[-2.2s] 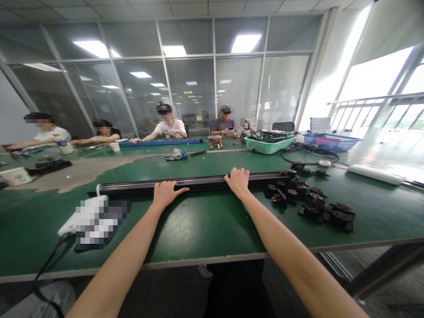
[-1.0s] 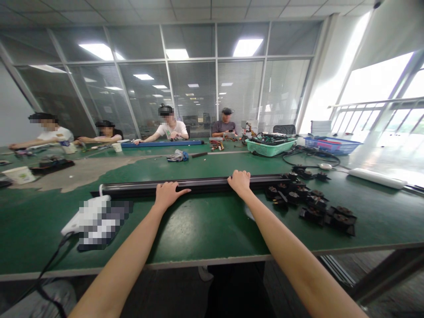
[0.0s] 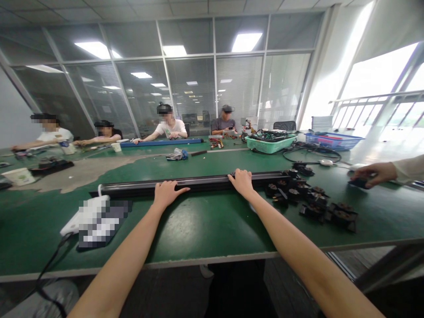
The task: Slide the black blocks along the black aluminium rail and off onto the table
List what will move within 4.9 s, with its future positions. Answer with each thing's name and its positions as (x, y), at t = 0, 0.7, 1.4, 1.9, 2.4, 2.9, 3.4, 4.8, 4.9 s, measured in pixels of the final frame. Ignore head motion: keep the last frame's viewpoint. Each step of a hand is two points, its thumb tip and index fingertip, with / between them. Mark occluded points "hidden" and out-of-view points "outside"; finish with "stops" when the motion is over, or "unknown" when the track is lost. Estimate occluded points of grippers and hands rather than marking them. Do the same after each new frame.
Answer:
right hand: (230, 175)/(236, 176) (231, 175)/(237, 176) (233, 175)/(238, 176) (233, 175)/(239, 175) (234, 175)/(240, 175) (236, 175)/(242, 175) (237, 175)/(242, 175) stops

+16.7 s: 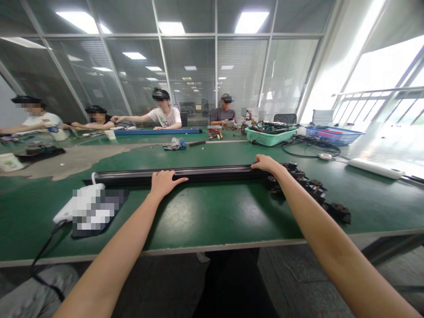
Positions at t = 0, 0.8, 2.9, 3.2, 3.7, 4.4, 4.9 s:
left hand: (188, 179)/(176, 177) (188, 179)/(176, 177) (192, 176)/(184, 173) (196, 179)/(187, 178) stops

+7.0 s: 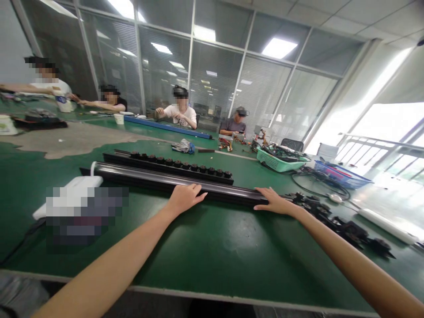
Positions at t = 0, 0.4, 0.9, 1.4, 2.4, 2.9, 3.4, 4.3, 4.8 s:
long black aluminium rail: (205, 189) (207, 191) (224, 199) (278, 196) (300, 218) (293, 213) (304, 208) (294, 192) (294, 192)
black rail filled with blocks: (175, 168) (175, 168) (175, 168) (175, 168) (175, 168) (175, 168) (175, 168) (174, 169) (191, 190)
left hand: (206, 193)/(196, 194) (206, 193)/(194, 196) (221, 211)/(212, 210) (222, 209)/(225, 202) (216, 205)/(214, 199) (213, 205)/(209, 200) (212, 205)/(207, 201) (208, 201)/(203, 200) (211, 198)/(209, 193)
right hand: (255, 207)/(254, 190) (255, 208)/(256, 195) (295, 228)/(296, 212) (332, 243)/(337, 229) (318, 243)/(336, 256) (310, 234)/(333, 241) (321, 226)/(341, 230) (224, 181)/(226, 171) (257, 217)/(254, 200)

